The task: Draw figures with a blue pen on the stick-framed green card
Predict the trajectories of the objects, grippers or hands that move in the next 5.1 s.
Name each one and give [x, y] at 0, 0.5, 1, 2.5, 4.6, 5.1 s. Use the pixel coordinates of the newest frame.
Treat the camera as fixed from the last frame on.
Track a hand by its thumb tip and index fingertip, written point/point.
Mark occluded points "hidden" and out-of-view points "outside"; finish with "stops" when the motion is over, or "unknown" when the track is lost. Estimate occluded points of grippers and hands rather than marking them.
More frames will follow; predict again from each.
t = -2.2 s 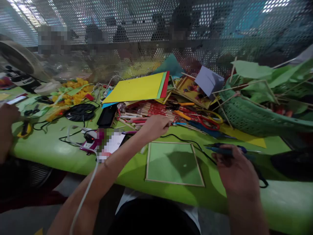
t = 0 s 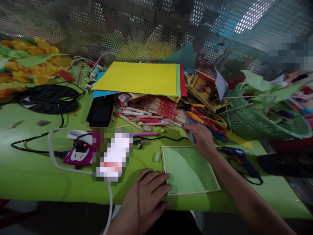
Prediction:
blue pen: [191, 133] hidden hidden [245, 178] hidden hidden
left hand: [166, 199]/[174, 189] [169, 201]/[177, 186] [167, 191]/[174, 176] [180, 183]/[177, 185] [198, 153]/[199, 141] [260, 233]/[258, 201]

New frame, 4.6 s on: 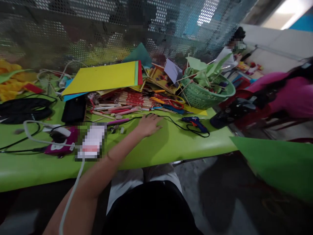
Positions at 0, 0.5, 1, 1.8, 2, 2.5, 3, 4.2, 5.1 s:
blue pen: hidden hidden hidden [186, 138] [183, 135] [187, 136] [189, 136] [189, 136] [187, 129]
left hand: [162, 126]/[163, 118] [207, 167]/[206, 148] [186, 197]/[191, 191] [136, 153]/[141, 141] [137, 155]/[142, 145] [137, 153]/[140, 143] [128, 145]/[135, 141] [136, 150]/[139, 143] [136, 150]/[140, 143]

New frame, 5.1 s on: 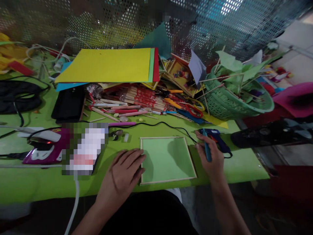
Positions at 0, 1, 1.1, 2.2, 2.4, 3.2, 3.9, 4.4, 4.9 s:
blue pen: [207, 147] [198, 146] [200, 146] [174, 146] [174, 147] [170, 148] [175, 146] [170, 148] [171, 150]
stick-framed green card: [166, 159] [166, 156] [165, 156] [165, 152] stops
left hand: [141, 167]/[147, 157] [146, 170]/[148, 158] [146, 171]/[149, 159] [150, 183]/[154, 171] [150, 184]/[154, 171] [155, 189]/[159, 172] [155, 193]/[160, 172] stops
right hand: [197, 145]/[197, 138] [187, 147]/[189, 137] [190, 147]/[190, 137] [168, 145]/[168, 144] [165, 146]/[168, 145] [161, 145]/[166, 147] [167, 144]/[169, 143] [165, 148]/[165, 146] [162, 147]/[166, 149]

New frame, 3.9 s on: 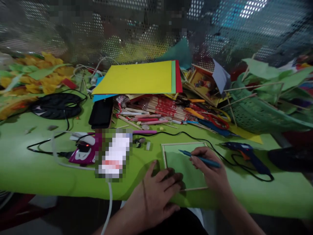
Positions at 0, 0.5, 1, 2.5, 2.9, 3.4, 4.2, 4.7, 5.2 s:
blue pen: [200, 159] [195, 160] [197, 162] [200, 160] [201, 164] [196, 166] [198, 166] [204, 162] [206, 160]
right hand: [191, 156]/[192, 154] [189, 159]/[188, 158] [187, 158]/[190, 161] [192, 156]/[195, 158] [192, 160]/[195, 163] [187, 164]/[190, 166] [188, 162]/[192, 165] [196, 158]/[199, 161] [197, 156]/[200, 159]

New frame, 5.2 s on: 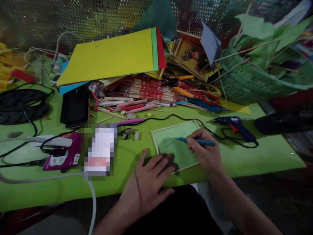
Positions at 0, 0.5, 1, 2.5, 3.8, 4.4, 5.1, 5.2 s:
blue pen: [196, 141] [194, 140] [191, 141] [184, 145] [196, 142] stops
left hand: [174, 190]/[177, 167] [182, 193]/[181, 167] [185, 191]/[181, 164] [185, 192]/[182, 163] [184, 191]/[183, 164] [184, 191]/[182, 164] [183, 190]/[182, 167] [182, 189]/[180, 169]
right hand: [187, 138]/[190, 140] [185, 136]/[187, 138] [183, 138]/[186, 140] [174, 144]/[178, 145] [187, 138]/[191, 141] [187, 139]/[190, 141] [187, 140]/[190, 134] [187, 141]/[189, 135]

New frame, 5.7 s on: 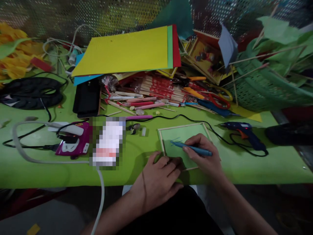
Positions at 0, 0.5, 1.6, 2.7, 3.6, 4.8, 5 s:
blue pen: [192, 148] [191, 148] [192, 147] [202, 143] [191, 149] [188, 149] [188, 149]
right hand: [184, 147]/[188, 147] [183, 146]/[187, 147] [184, 144]/[188, 146] [194, 140]/[197, 142] [183, 147]/[186, 147] [180, 148]/[183, 147] [180, 148]/[182, 147]

